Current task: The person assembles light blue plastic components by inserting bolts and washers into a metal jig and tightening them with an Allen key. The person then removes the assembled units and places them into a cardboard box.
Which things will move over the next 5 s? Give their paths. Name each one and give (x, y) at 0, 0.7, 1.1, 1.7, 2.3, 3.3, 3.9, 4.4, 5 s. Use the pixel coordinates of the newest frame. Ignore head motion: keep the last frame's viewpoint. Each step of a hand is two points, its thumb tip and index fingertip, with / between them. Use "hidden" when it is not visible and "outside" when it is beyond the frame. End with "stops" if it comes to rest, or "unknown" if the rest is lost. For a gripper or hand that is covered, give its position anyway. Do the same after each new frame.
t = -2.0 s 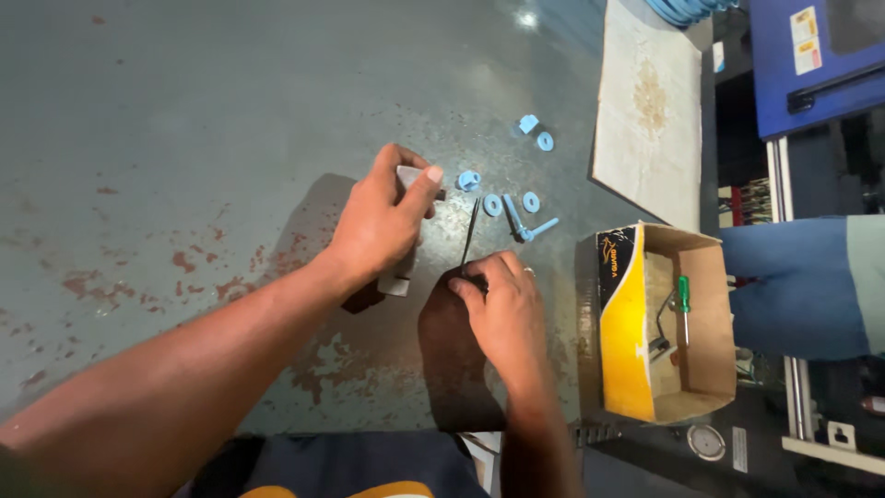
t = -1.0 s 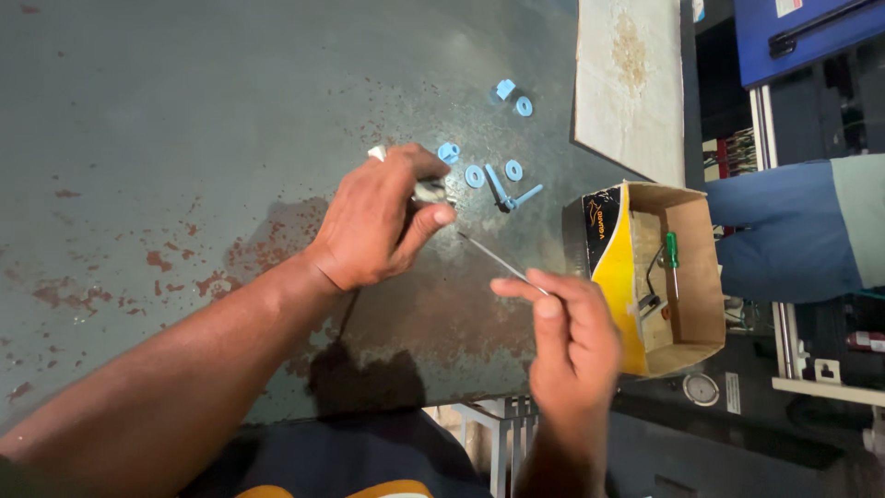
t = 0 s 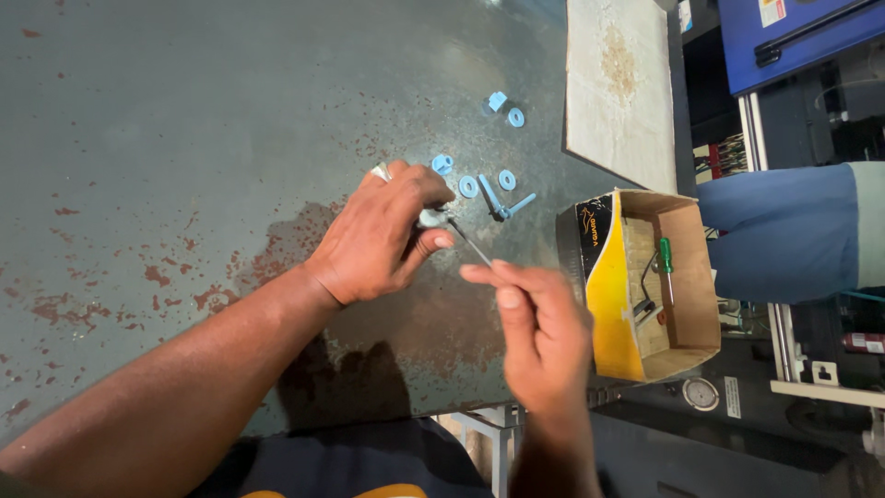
metal jig block: (429, 219) (439, 239) (437, 240) (436, 216) (427, 198) (428, 212) (407, 226) (422, 261) (407, 260)
long steel Allen key: (474, 246) (495, 295) (478, 289) (442, 278) (472, 207) (447, 273) (474, 227) (503, 179) hidden
threaded metal insert: hidden hidden hidden hidden hidden (465, 222) (448, 213) (466, 244) (456, 237)
left hand: (453, 237)/(444, 197) (465, 267)/(447, 222) (469, 260)/(446, 225) (475, 217)/(445, 195) (460, 197)/(435, 206) (464, 200)/(440, 200) (444, 182)/(420, 204) (466, 209)/(446, 228) (454, 202)/(444, 228)
right hand: (511, 285)/(505, 268) (526, 309)/(471, 323) (501, 325)/(488, 355) (431, 302)/(437, 307) (449, 162)/(454, 159) (436, 312)/(433, 316) (522, 241)/(508, 239) (551, 161)/(534, 159) (542, 224)/(534, 221)

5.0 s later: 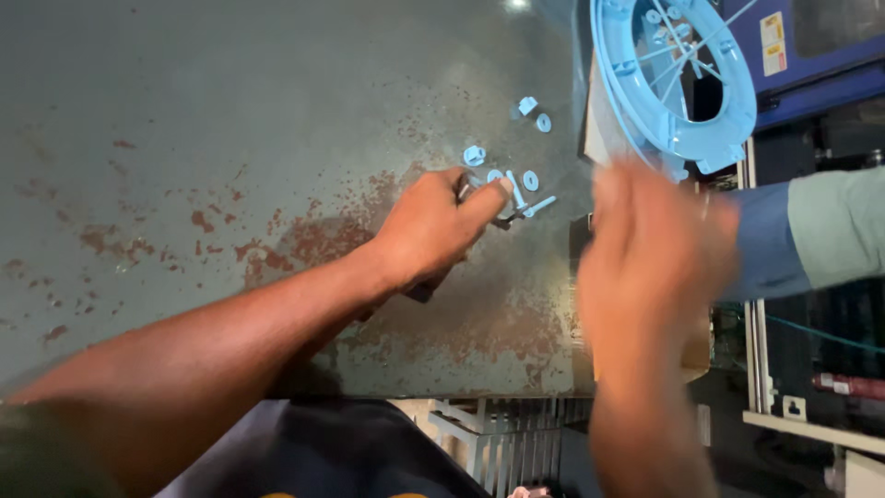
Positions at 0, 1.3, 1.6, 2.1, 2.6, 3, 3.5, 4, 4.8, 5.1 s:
metal jig block: (449, 238) (459, 256) (443, 238) (455, 231) (460, 254) (444, 254) (444, 234) (444, 250) (438, 249) (431, 229)
long steel Allen key: hidden (502, 258) (498, 267) (491, 283) (545, 232) (475, 265) (498, 279) (552, 223) (469, 321) (461, 271)
threaded metal insert: (501, 221) (526, 238) (500, 228) (504, 224) (506, 262) (504, 232) (498, 227) (500, 242) (423, 320) (401, 383)
left hand: (508, 187)/(487, 214) (527, 210)/(490, 228) (510, 199)/(471, 225) (510, 196)/(468, 215) (522, 229)/(480, 246) (513, 195)/(482, 221) (506, 191)/(471, 216) (509, 206)/(475, 232) (506, 204)/(470, 229) (483, 150)/(459, 186)
right hand: (597, 214)/(588, 211) (494, 291)/(494, 286) (590, 219)/(602, 224) (479, 336)/(460, 315) (578, 202)/(566, 197) (466, 291)/(461, 287) (517, 318)/(527, 313) (589, 224)/(581, 212) (522, 308)/(511, 303) (504, 269)/(498, 252)

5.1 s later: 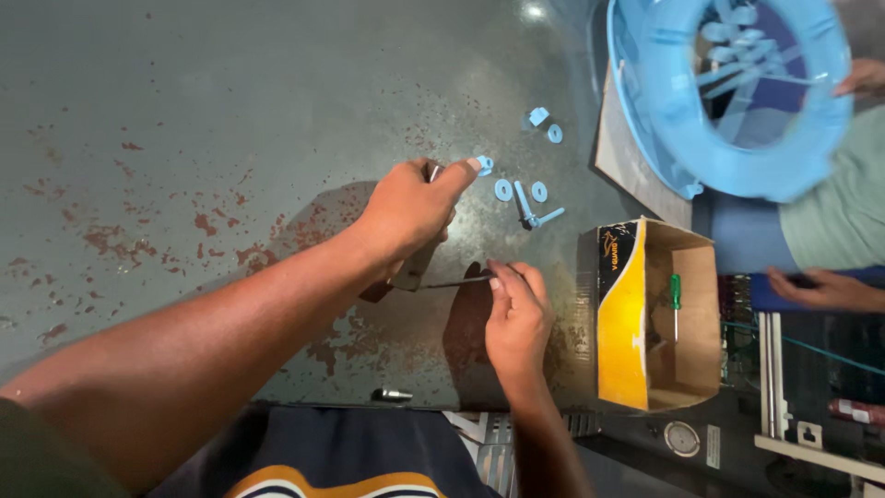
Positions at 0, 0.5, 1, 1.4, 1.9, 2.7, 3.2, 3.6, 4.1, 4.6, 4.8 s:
metal jig block: (422, 242) (415, 196) (413, 208) (410, 210) (411, 210) (415, 203) (382, 199) (373, 185) stops
threaded metal insert: (393, 396) (392, 367) hidden hidden hidden hidden hidden hidden hidden hidden hidden
light blue plastic nut: hidden (437, 155) (439, 163) (482, 171) (529, 180) (541, 169) (548, 162) stops
branched light blue plastic runner: (747, 62) (747, 62) (747, 62) (747, 62) (747, 62) (489, 40) (511, 1) (591, 62) (554, 169) (530, 188) (537, 192)
light blue nut with metal insert: hidden hidden hidden hidden hidden hidden hidden (607, 129) (548, 235) (534, 240) (539, 250)
light blue L-shaped bolt: hidden hidden hidden hidden hidden hidden hidden (743, 59) (633, 223) (622, 218) (585, 219)
light blue L-shaped bolt: hidden hidden hidden hidden hidden hidden (467, 9) (463, 75) (472, 102) (460, 125) (482, 118)
light blue plastic washer: hidden hidden hidden hidden hidden hidden hidden hidden (482, 254) (477, 261) (474, 272)
left hand: (476, 163)/(452, 198) (441, 128)/(429, 156) (442, 130)/(430, 154) (442, 122)/(447, 158) (450, 131)/(430, 157) (447, 176)/(421, 140) (393, 159)/(380, 135) (548, 152)/(512, 124) (542, 209)/(529, 197) (527, 206)/(524, 221) (529, 225)/(519, 221)
right hand: (500, 281)/(493, 263) (412, 372)/(404, 352) (652, 288)/(656, 285) (450, 197)/(466, 161) (524, 178)/(530, 166) (508, 130)/(535, 102) (550, 37)/(557, 25) (633, 125)/(626, 100) (570, 231)/(550, 211) (535, 249)/(544, 224) (565, 232)/(541, 232)

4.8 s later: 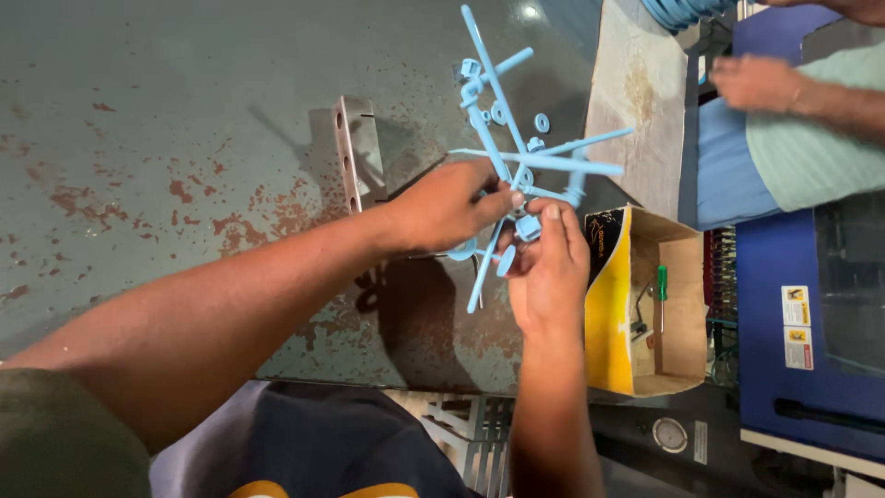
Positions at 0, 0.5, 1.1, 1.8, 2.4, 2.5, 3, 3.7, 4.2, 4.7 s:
branched light blue plastic runner: (524, 162) (537, 189) (533, 176) (551, 197) (526, 152) (536, 159) (591, 158) (586, 197) (594, 248) (588, 214)
light blue nut with metal insert: (527, 227) (519, 253) (511, 247) (523, 270) hidden hidden hidden hidden hidden (495, 256)
light blue nut with metal insert: hidden hidden hidden hidden (490, 212) (491, 215) (523, 202) (522, 225) (472, 231) hidden
light blue L-shaped bolt: (573, 195) hidden hidden hidden hidden hidden hidden hidden (695, 202) (613, 214)
light blue L-shaped bolt: (472, 93) (473, 122) (464, 121) (491, 148) (454, 136) (456, 153) (502, 122) (530, 158) (474, 184) (502, 174)
light blue plastic washer: (462, 249) (456, 262) (461, 260) (472, 259) (482, 257) (478, 258) (503, 245) (490, 262) (499, 259) (501, 270)
light blue plastic washer: (506, 260) (492, 279) (499, 276) (486, 290) (530, 262) (517, 266) (544, 267) (527, 284) (529, 288) (535, 297)
left hand: (517, 200)/(508, 199) (518, 223)/(507, 220) (520, 215)/(511, 212) (525, 235)/(514, 233) (497, 231)/(508, 207) (496, 238)/(506, 208) (536, 222)/(540, 188) (534, 249)/(542, 207) (490, 212)/(474, 239) (488, 198)/(483, 152)
right hand: (553, 209)/(529, 210) (535, 236)/(524, 228) (531, 247)/(534, 233) (536, 255)/(523, 258) (554, 235)/(517, 215) (537, 221)/(514, 204) (564, 209)/(559, 195) (547, 225)/(545, 215) (539, 245)/(553, 244) (547, 249)/(551, 237)

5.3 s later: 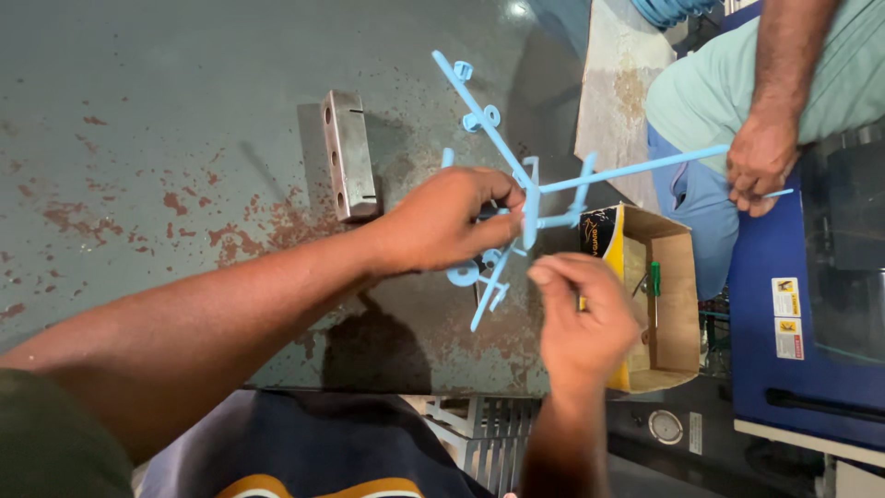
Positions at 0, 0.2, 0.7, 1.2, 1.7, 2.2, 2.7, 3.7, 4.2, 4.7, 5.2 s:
branched light blue plastic runner: (532, 192) (535, 200) (534, 204) (528, 204) (545, 214) (540, 194) (552, 157) (613, 236) (682, 397) (653, 288) (644, 285)
light blue L-shaped bolt: (575, 214) (589, 212) (617, 232) (645, 253) (650, 246) (655, 238) (589, 305) (544, 251) (523, 226) stops
light blue L-shaped bolt: (448, 160) (446, 165) (441, 175) hidden hidden hidden (436, 118) (551, 180) (501, 387) (472, 155) (522, 171)
light blue plastic washer: (463, 274) (462, 288) (465, 281) (472, 300) (468, 296) (455, 277) (481, 287) (525, 304) (612, 327) (571, 329) (562, 315)
light blue plastic washer: (498, 296) (498, 313) (506, 302) (519, 316) (513, 324) (497, 300) (521, 310) (561, 327) (582, 342) (600, 355) (581, 348)
left hand: (527, 226)/(517, 220) (531, 233)/(514, 239) (529, 235)/(513, 230) (535, 231)/(516, 249) (535, 250)/(520, 250) (536, 218)/(524, 234) (530, 193)/(524, 177) (531, 253)/(561, 225) (551, 287)/(537, 302) (560, 203)/(548, 184) (580, 341)/(572, 328)
right hand: (532, 259)/(554, 248) (548, 248)/(572, 236) (560, 253)/(550, 229) (568, 246)/(552, 230) (558, 250)/(558, 237) (559, 228)/(560, 217) (553, 277)/(556, 295) (600, 244)/(587, 244) (709, 371)/(690, 348) (640, 306)/(636, 293) (602, 347)/(627, 317)

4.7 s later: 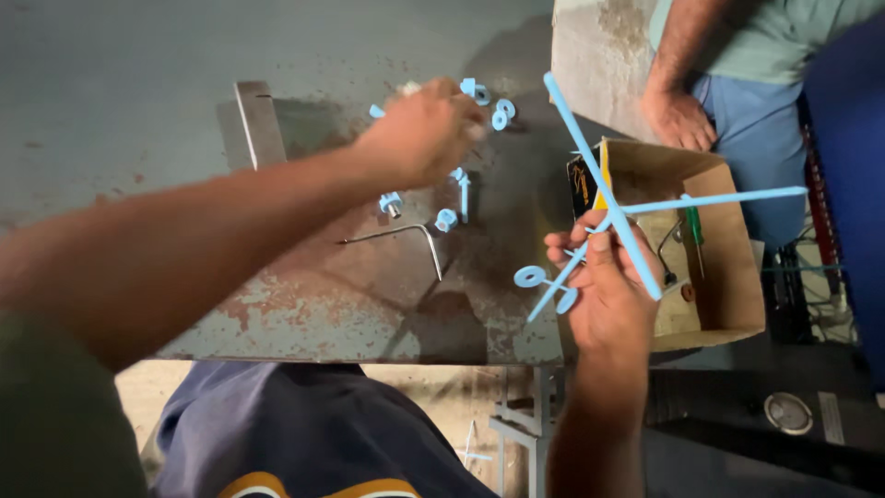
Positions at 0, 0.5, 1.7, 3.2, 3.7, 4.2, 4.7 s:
branched light blue plastic runner: (614, 213) (595, 210) (580, 227) (478, 325) (494, 357) (501, 344) (508, 291)
light blue L-shaped bolt: (380, 112) (438, 115) stops
light blue plastic washer: (530, 277) (510, 261) (529, 314) (511, 250) (518, 252) (526, 253) (472, 211)
light blue plastic washer: (567, 300) (536, 293) (563, 320) (537, 278) (529, 267) (520, 254) (510, 239)
left hand: (490, 142)/(480, 127) (529, 284)/(525, 274) (526, 328)/(544, 311) (513, 271)/(523, 260) (513, 272)/(532, 255) (506, 266)/(508, 251) (488, 179)/(502, 195)
right hand: (602, 237)/(598, 224) (560, 288)/(588, 252) (577, 316)/(569, 302) (557, 267)/(547, 255) (540, 266)/(515, 281) (540, 270)/(519, 291) (553, 216)/(524, 227)

